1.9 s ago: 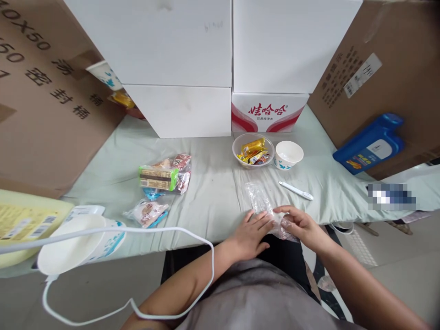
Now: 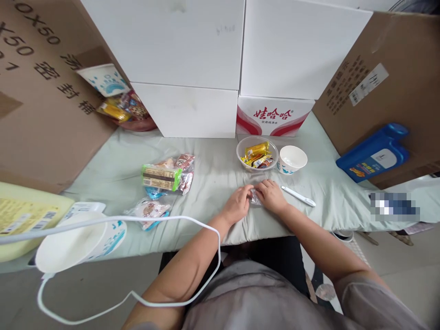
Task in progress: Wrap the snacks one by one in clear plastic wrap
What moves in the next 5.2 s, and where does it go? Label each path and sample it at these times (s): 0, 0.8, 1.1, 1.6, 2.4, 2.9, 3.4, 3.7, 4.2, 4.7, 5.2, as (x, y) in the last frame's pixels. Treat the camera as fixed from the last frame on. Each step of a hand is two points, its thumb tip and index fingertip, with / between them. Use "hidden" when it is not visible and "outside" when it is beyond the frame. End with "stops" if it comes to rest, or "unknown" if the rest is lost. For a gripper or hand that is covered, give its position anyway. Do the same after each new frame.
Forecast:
clear plastic wrap sheet: (255, 195) (297, 150) (292, 159) stops
green-edged cracker packet: (162, 178) (162, 178) (162, 178) (162, 178) (242, 198) (245, 199) (244, 202) (244, 202) (247, 202) (241, 205) (259, 181)
clear plastic wrap sheet: (163, 176) (163, 176) (163, 176) (163, 176) (248, 198) (249, 198) (247, 201) (245, 199) (240, 196) (244, 212) (252, 206)
white pen-shaped cutter: (298, 195) (298, 195) (298, 195) (291, 195) (291, 196) (251, 204) (295, 199) (301, 202) stops
left hand: (246, 199)/(256, 190) (246, 195)/(251, 195) (246, 196)/(250, 196) (214, 182)/(213, 174) (229, 198)/(226, 188) (239, 204)/(238, 194) (215, 194)/(213, 195) (230, 212)/(231, 209) (235, 205)/(243, 197) (234, 225)/(234, 219) (236, 219)/(231, 205)
right hand: (255, 191)/(255, 191) (296, 157)/(292, 154) (291, 165)/(289, 162) (293, 201)/(295, 193) (294, 200)/(294, 195) (256, 212)/(253, 202) (297, 202)/(296, 198) (272, 211)/(264, 207) (256, 201)/(248, 196) (246, 216)/(245, 194) (267, 190)/(267, 180)

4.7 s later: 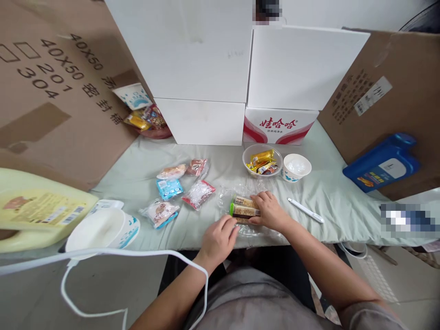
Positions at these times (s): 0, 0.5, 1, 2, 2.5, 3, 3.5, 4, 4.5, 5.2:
green-edged cracker packet: (245, 210) (264, 186) (257, 156) (255, 161) stops
clear plastic wrap sheet: (248, 216) (256, 212) (258, 213) (256, 216) (256, 215) (260, 213) (254, 218) (246, 220) (243, 221) (254, 218)
left hand: (238, 228)/(238, 223) (240, 223)/(236, 210) (240, 223)/(237, 211) (242, 215)/(243, 202) (244, 216)/(238, 198) (241, 227)/(240, 225) (222, 235)/(220, 239) (219, 223)/(210, 204) (208, 216)/(207, 204) (245, 233)/(246, 210)
right hand: (250, 221)/(250, 199) (271, 196)/(271, 186) (250, 158)/(255, 148) (257, 215)/(260, 195) (269, 213)/(269, 197) (288, 243)/(281, 241) (293, 224)/(285, 224) (278, 214)/(278, 205) (274, 211)/(276, 204) (265, 220)/(266, 202)

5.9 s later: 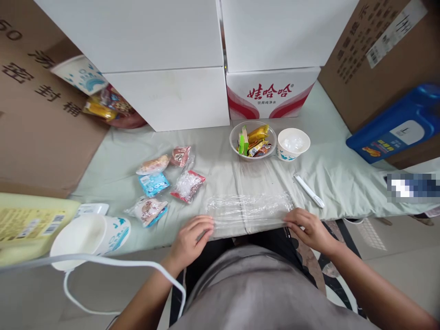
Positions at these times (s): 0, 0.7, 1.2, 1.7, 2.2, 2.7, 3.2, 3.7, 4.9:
clear plastic wrap sheet: (249, 213) (252, 205) (259, 216) (247, 192) (242, 189) (243, 192) (247, 191) stops
left hand: (210, 230)/(214, 229) (223, 201)/(221, 196) (263, 240)/(270, 217) (261, 239)/(265, 208) (258, 226)/(259, 203) (234, 191)/(241, 189) (234, 192)/(245, 189) (250, 201)/(252, 195) (244, 198)/(250, 193)
right hand: (289, 222)/(283, 221) (282, 205)/(283, 195) (280, 243)/(272, 234) (256, 186)/(248, 186) (247, 179)/(244, 172) (248, 183)/(243, 175) (253, 216)/(250, 208) (255, 214)/(249, 212) (252, 186)/(253, 185)

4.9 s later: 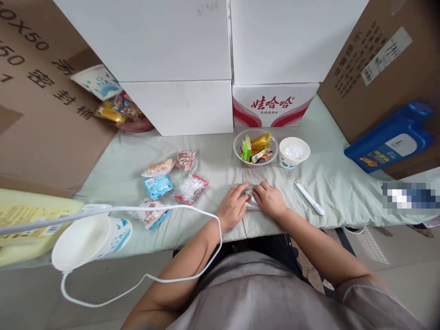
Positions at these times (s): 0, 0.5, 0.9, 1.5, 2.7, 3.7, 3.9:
clear plastic wrap sheet: (251, 197) (252, 198) (289, 150) hidden hidden hidden hidden
red-edged dark snack packet: (191, 189) (191, 189) (191, 189) (191, 189) (248, 198) (241, 201) (243, 203)
clear plastic wrap sheet: (191, 188) (191, 188) (191, 188) (191, 188) (248, 197) (243, 204) (244, 214)
left hand: (246, 203)/(252, 198) (245, 202)/(250, 192) (245, 202)/(249, 199) (226, 199)/(230, 193) (235, 200)/(239, 198) (239, 222)/(240, 224) (235, 235)/(234, 238)
right hand: (254, 191)/(255, 191) (256, 202)/(251, 200) (292, 153)/(290, 150) (294, 156)/(293, 157) (265, 199)/(264, 187) (260, 213)/(254, 209) (263, 231)/(264, 232)

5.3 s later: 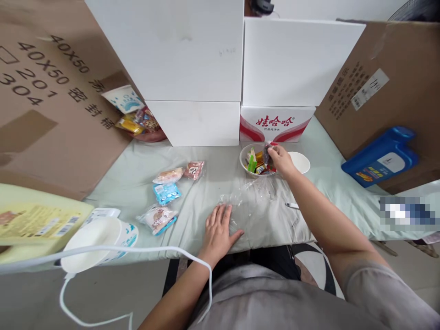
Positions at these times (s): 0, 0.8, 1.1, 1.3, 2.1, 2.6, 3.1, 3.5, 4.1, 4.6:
red-edged dark snack packet: (269, 152) (253, 153) stops
clear plastic wrap sheet: (245, 205) (245, 205) (249, 201) (247, 204) (246, 214) (247, 218) (246, 219) (242, 218) (240, 214) (241, 214)
left hand: (239, 229)/(230, 205) (240, 229)/(233, 211) (239, 229)/(232, 209) (240, 228)/(234, 208) (236, 224)/(230, 194) (215, 250)/(218, 254) (217, 214)/(220, 211) (212, 211)/(213, 208) (247, 235)/(250, 215) (240, 234)/(237, 208)
right hand: (268, 149)/(267, 147) (267, 161)/(261, 159) (271, 164)/(264, 162) (263, 189)/(252, 186) (257, 226)/(259, 192) (281, 248)/(272, 246) (277, 212)/(276, 202) (274, 202)/(271, 196) (274, 201)/(263, 194) (275, 197)/(270, 192)

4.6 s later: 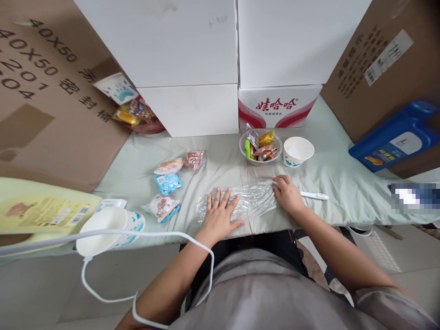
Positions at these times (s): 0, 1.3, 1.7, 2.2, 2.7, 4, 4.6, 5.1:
clear plastic wrap sheet: (243, 202) (247, 206) (246, 205) (264, 215) (258, 196) stops
left hand: (242, 221)/(239, 196) (214, 202)/(215, 198) (218, 202)/(218, 195) (265, 238)/(269, 216) (263, 245)/(268, 217) (263, 244)/(267, 218) (256, 215)/(262, 209) (254, 202)/(256, 201)
right hand: (276, 185)/(272, 179) (279, 200)/(276, 199) (272, 199)/(277, 193) (280, 235)/(278, 223) (274, 187)/(262, 195) (261, 185)/(258, 184) (260, 186)/(258, 184) (262, 208)/(260, 199)

